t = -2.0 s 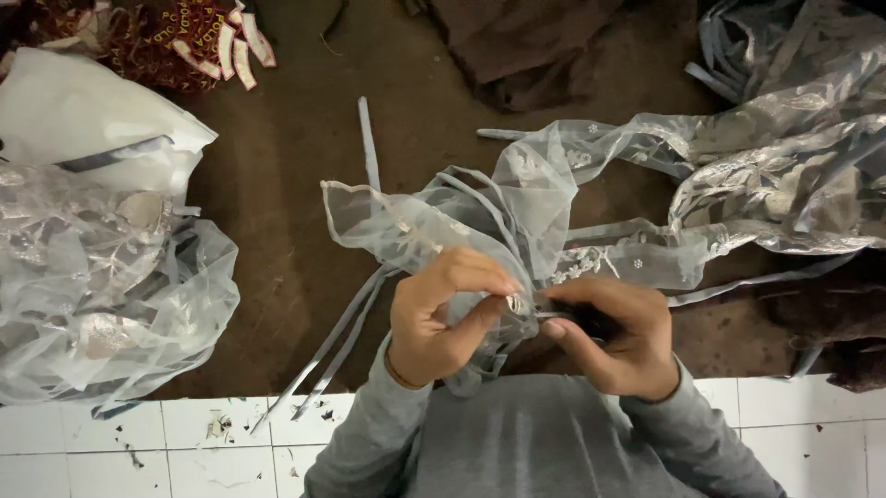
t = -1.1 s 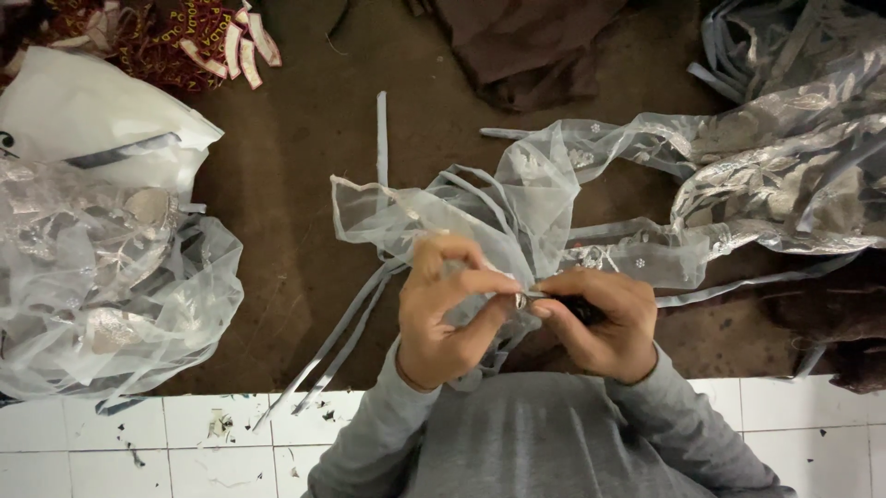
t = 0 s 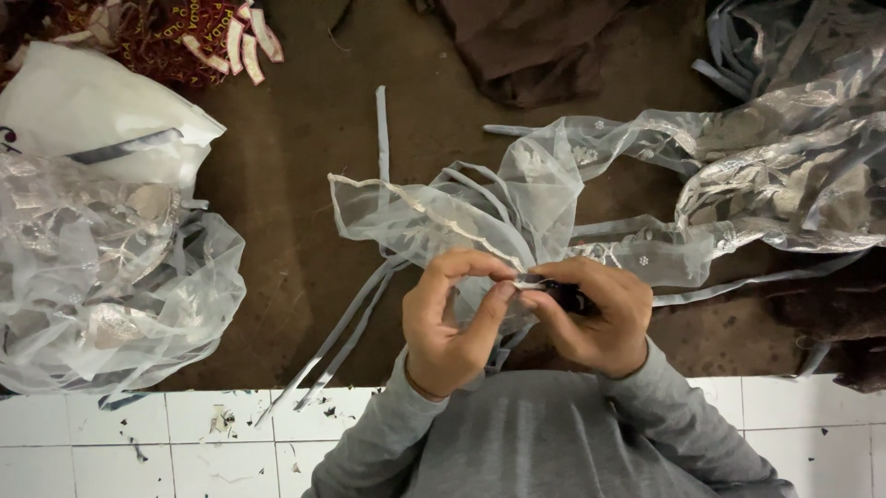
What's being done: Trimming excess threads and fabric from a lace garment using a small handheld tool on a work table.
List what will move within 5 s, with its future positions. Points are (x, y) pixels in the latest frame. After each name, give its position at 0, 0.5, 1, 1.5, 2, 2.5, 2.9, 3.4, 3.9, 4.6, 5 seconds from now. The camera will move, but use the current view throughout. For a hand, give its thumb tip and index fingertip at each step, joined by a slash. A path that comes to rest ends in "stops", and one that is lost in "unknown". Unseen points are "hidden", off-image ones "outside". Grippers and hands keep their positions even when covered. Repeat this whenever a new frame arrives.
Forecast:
dark-handled thread snips: (556, 292) (562, 292) (568, 291) (580, 277) (584, 273) (575, 300) (583, 287) (586, 282) (587, 277) (575, 273) (579, 297)
left hand: (512, 278)/(505, 266) (514, 276)/(504, 264) (510, 275)/(502, 265) (514, 275)/(474, 315) (508, 275)/(461, 317) (518, 286)/(475, 331) (517, 275)/(484, 319) (522, 284)/(494, 256) (529, 274)/(493, 258) (521, 280)/(488, 276) (538, 289)/(509, 286)
right hand: (521, 292)/(526, 271) (526, 284)/(530, 272) (536, 286)/(544, 278) (522, 281)/(527, 272) (571, 273)/(549, 226) (539, 297)/(539, 277) (559, 284)/(554, 265) (528, 285)/(539, 259) (544, 290)/(541, 265) (576, 272)/(539, 238) (542, 303)/(543, 272)

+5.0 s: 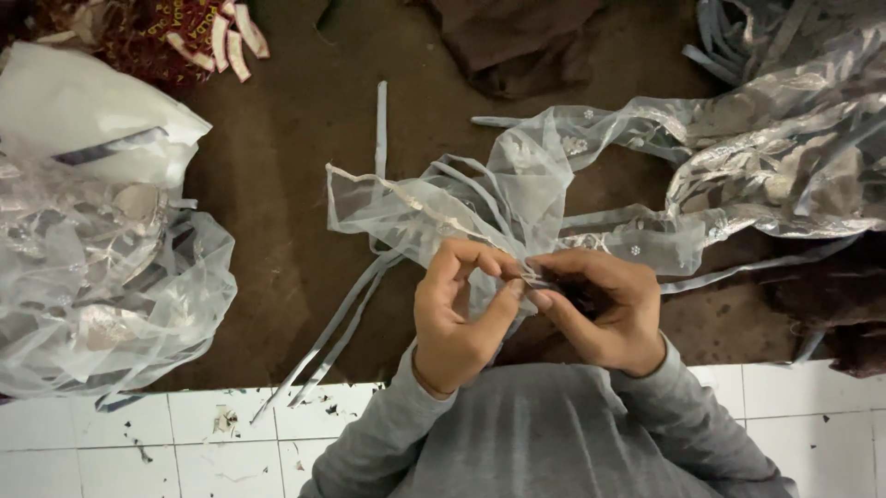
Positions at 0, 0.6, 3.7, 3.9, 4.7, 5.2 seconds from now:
sheer grey lace garment: (489, 210) (490, 211) (650, 91) (590, 120) (580, 158) (576, 153)
dark-handled thread snips: (566, 288) (566, 289) hidden hidden (495, 249) (450, 234)
left hand: (524, 280)/(494, 278) (522, 281)/(495, 281) (333, 143)/(360, 135) (337, 211)/(366, 203) (431, 244)/(426, 239) (427, 242)/(426, 243)

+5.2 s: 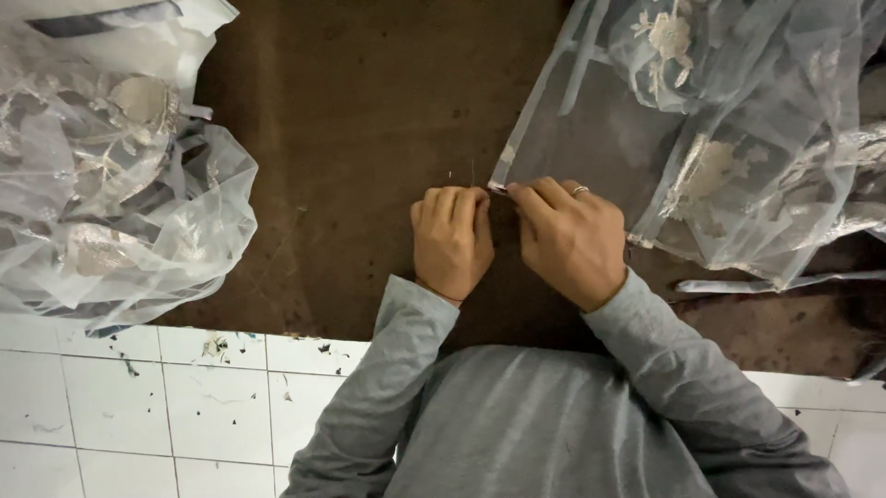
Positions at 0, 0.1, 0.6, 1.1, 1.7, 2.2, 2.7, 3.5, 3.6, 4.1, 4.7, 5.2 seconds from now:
sheer grey lace garment: (699, 118) (703, 119) (704, 117) (705, 119) (710, 120) (704, 110) (713, 114) (712, 118) (703, 122) (706, 133) (711, 138) (716, 139)
dark-handled thread snips: (515, 194) (512, 192) (512, 185) (534, 192) (562, 199) (590, 168) (613, 165) (573, 206) (564, 210) (590, 212) (610, 258) (598, 260)
left hand: (484, 199)/(483, 201) (484, 199)/(483, 201) (484, 202)/(485, 203) (483, 206)/(483, 207) (512, 197)/(493, 166) (511, 223)/(509, 225) (508, 193)/(521, 190) (517, 219)/(516, 238) (518, 218)/(518, 237) (514, 210)/(525, 212) (562, 181)/(561, 197) (569, 181)/(571, 198)
right hand: (522, 208)/(513, 198) (521, 206)/(510, 196) (524, 199)/(514, 188) (530, 192)/(525, 175) (557, 205)/(561, 189) (562, 168)/(570, 181) (574, 160)/(575, 171) (534, 222)/(561, 177) (534, 212)/(549, 182) (561, 227)/(569, 247) (579, 261)/(586, 226) (570, 262)/(570, 245)

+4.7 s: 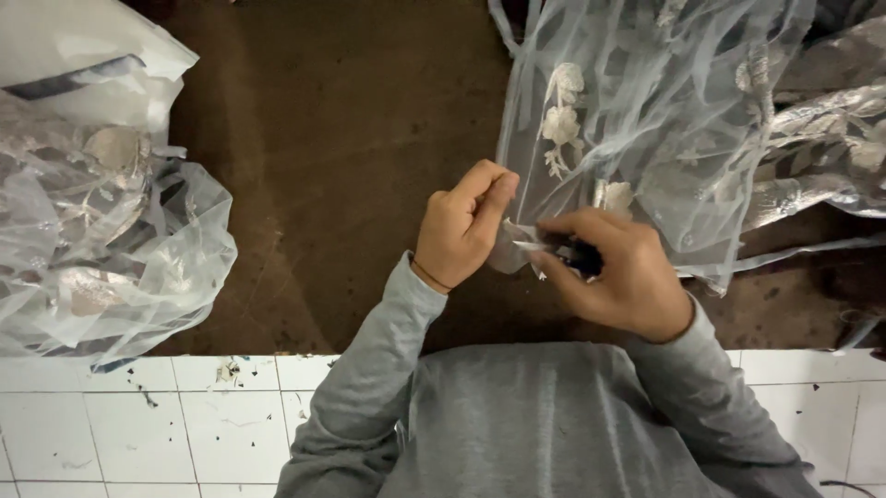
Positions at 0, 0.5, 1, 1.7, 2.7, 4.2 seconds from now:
sheer grey lace garment: (644, 127) (649, 128) (649, 133) (652, 137) (601, 153) (615, 137)
dark-handled thread snips: (563, 252) (553, 255) (550, 254) (565, 256) (740, 246) (566, 207)
left hand: (511, 182)/(513, 197) (517, 181)/(522, 197) (524, 183)/(526, 202) (517, 186)/(525, 202) (462, 226)/(453, 201) (549, 204)/(546, 203)
right hand: (536, 257)/(538, 223) (526, 259)/(525, 243) (524, 258)/(517, 244) (531, 259)/(532, 242) (709, 237)/(737, 220) (571, 216)/(568, 204)

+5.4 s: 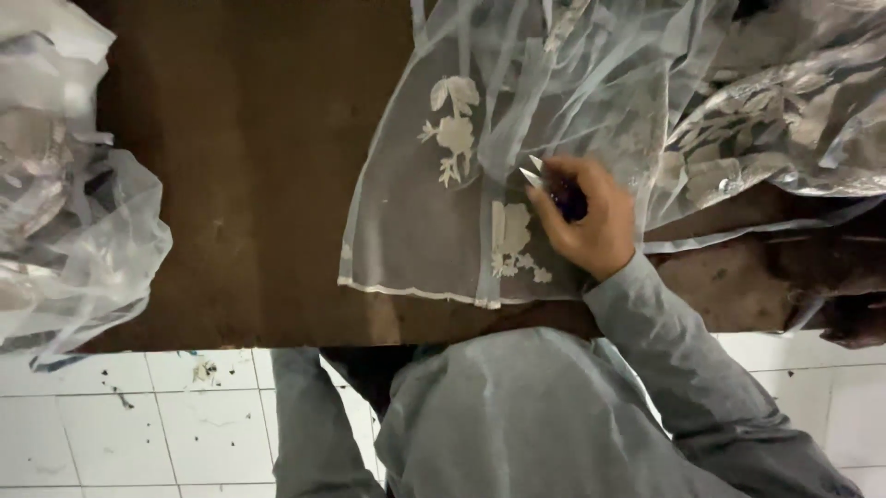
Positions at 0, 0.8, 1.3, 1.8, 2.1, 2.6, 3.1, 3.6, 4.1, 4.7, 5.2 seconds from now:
sheer grey lace garment: (533, 138) (533, 138) (533, 138) (548, 115) (550, 115) (552, 125) (521, 150) (516, 152) (524, 156) (493, 164) (494, 156)
dark-handled thread snips: (552, 185) (570, 170) (578, 178) (577, 169) (582, 165) (637, 238) (629, 284) (564, 269) (553, 217) (539, 152) (536, 156)
left hand: (264, 362)/(275, 367) (259, 365)/(249, 363) (469, 205)/(474, 188) (504, 162)/(511, 154) (476, 149)/(484, 146) (505, 197)/(519, 173) (453, 269)/(438, 189) (453, 299)/(462, 252) (443, 277)/(455, 241) (441, 229)/(441, 222) (464, 156)/(464, 154)
right hand: (533, 186)/(549, 157) (551, 178)/(567, 154) (555, 175)/(572, 147) (556, 170)/(574, 144) (557, 170)/(574, 144) (589, 234)/(615, 183) (623, 296)/(624, 270) (540, 283)/(537, 247) (486, 431)/(465, 415) (510, 153)/(507, 134) (507, 155)/(513, 141)

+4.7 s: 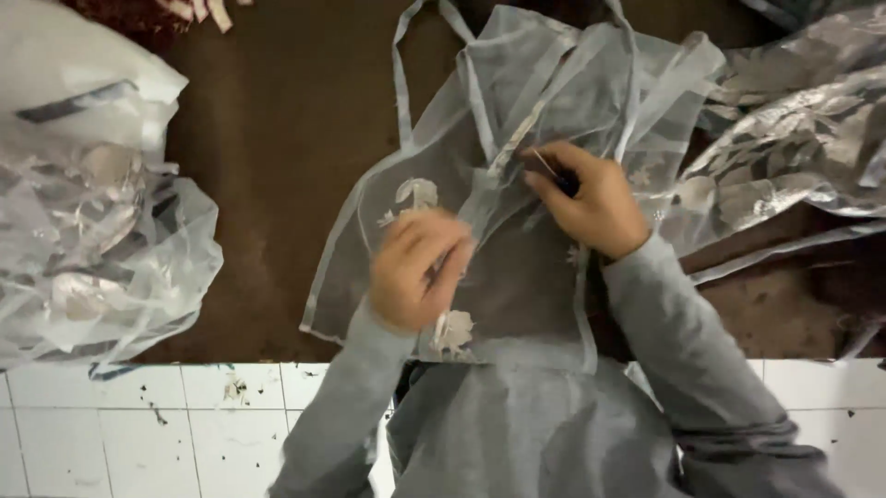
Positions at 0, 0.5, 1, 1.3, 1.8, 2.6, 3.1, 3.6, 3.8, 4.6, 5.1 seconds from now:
sheer grey lace garment: (515, 187) (515, 180) (505, 180) (492, 188) (500, 182) (514, 176) (515, 172) (509, 177) (509, 166) (558, 195) (561, 189)
dark-handled thread snips: (559, 174) (557, 179) (542, 164) (503, 194) (533, 173) (571, 157) (577, 162) (544, 185) (503, 182) (641, 237) (577, 263)
left hand: (466, 248)/(466, 241) (487, 180)/(487, 178) (461, 172)/(466, 172) (454, 167)/(459, 166) (333, 185)/(337, 178) (480, 170)/(477, 170) (468, 186)/(464, 187) (486, 202)/(479, 165) (492, 210)/(469, 144) (520, 256)/(514, 247) (525, 253)/(526, 234)
right hand: (531, 176)/(528, 158) (528, 179)/(534, 166) (541, 174)/(540, 132) (487, 188)/(495, 167) (513, 164)/(518, 151) (542, 147)/(555, 135) (549, 158)/(567, 147) (525, 180)/(530, 158) (503, 191)/(495, 164) (589, 244)/(589, 194) (560, 271)/(591, 217)

